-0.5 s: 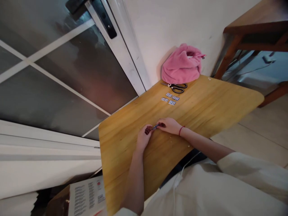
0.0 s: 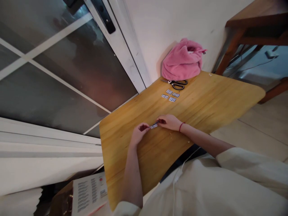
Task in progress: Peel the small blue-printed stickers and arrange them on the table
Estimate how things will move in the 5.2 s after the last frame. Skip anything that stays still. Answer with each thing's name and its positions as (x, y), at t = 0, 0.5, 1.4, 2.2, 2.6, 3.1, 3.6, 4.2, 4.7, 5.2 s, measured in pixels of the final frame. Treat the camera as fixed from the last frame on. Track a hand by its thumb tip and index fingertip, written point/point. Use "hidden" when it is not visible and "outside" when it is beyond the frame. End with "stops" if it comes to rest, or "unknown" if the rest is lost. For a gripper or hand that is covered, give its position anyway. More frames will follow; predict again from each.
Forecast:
small blue-printed sticker strip: (154, 126) (155, 122) (157, 123) (158, 124) (155, 123) (154, 122) (158, 115) (159, 115) (156, 115) (159, 118)
left hand: (150, 127)/(148, 127) (151, 125)/(151, 125) (156, 126)/(155, 125) (155, 126)/(155, 125) (155, 124)/(156, 123) (152, 124)/(151, 123) (158, 114)/(157, 115) (158, 114)/(158, 114) (158, 114)/(157, 116) (160, 116)/(158, 118)
right hand: (157, 124)/(157, 123) (157, 123)/(158, 121) (158, 124)/(157, 123) (158, 126)/(159, 126) (156, 123)/(159, 124) (155, 122)/(158, 124) (158, 116)/(160, 118) (170, 103)/(171, 92) (166, 102)/(166, 90) (162, 98)/(160, 93)

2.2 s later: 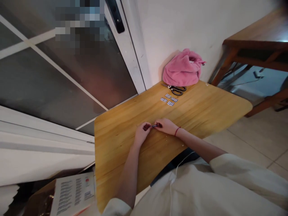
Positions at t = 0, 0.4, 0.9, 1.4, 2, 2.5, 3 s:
small blue-printed sticker strip: (154, 126) (152, 124) (151, 123) (156, 117) (156, 117) (154, 117) (156, 120)
left hand: (152, 127)/(152, 127) (152, 126)/(153, 124) (149, 125)/(148, 124) (156, 116)/(155, 117) (156, 116)/(156, 116) (155, 116)/(154, 117) (158, 118)/(155, 119)
right hand: (155, 127)/(155, 127) (153, 125)/(155, 125) (152, 123)/(154, 125) (155, 118)/(157, 120) (168, 106)/(169, 96) (164, 105)/(165, 94) (160, 101)/(159, 97)

